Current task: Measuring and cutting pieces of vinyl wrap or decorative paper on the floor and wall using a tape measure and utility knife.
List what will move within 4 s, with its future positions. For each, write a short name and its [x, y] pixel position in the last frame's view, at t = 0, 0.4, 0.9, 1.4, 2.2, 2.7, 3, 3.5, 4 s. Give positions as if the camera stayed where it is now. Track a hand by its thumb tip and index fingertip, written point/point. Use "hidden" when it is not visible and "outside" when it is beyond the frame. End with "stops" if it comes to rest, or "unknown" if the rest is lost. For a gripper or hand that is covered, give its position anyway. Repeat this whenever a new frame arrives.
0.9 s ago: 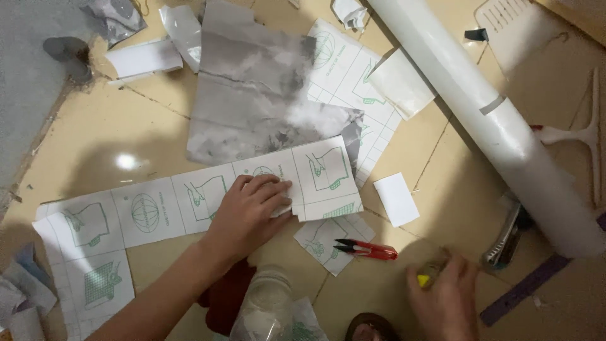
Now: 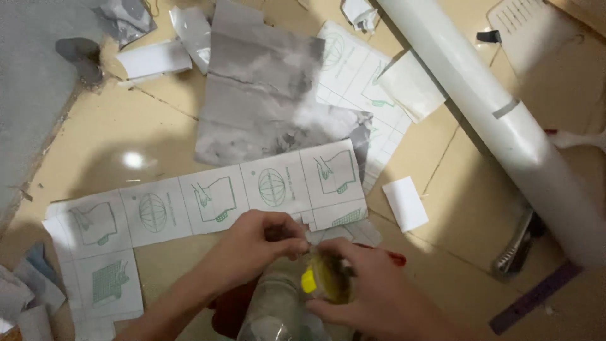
L-shaped white vinyl strip with green print: [210, 201] [210, 201] [210, 201] [210, 201] [210, 201] [195, 201] [180, 206] [288, 209] outside
yellow tape measure: [327, 277] [307, 268] [334, 259] [336, 249] [391, 267] [424, 274] stops
red and black thread snips: [390, 257] [390, 257] [390, 257] [390, 257] [390, 257] [353, 251] [373, 265] hidden hidden
left hand: [298, 251]/[304, 248] [286, 264]/[292, 265] [285, 261]/[296, 245] [299, 264]/[305, 268] [251, 196]/[259, 162] [287, 208]/[269, 155] [269, 183]/[283, 160] [288, 171]/[294, 158] [210, 170]/[215, 218]
right hand: [318, 308]/[321, 256] [297, 296]/[297, 257] [325, 280]/[340, 253] [334, 263]/[325, 252] [389, 280]/[392, 238] [360, 267]/[362, 237] [373, 236]/[374, 236] [345, 236]/[376, 238] [602, 204]/[569, 173]

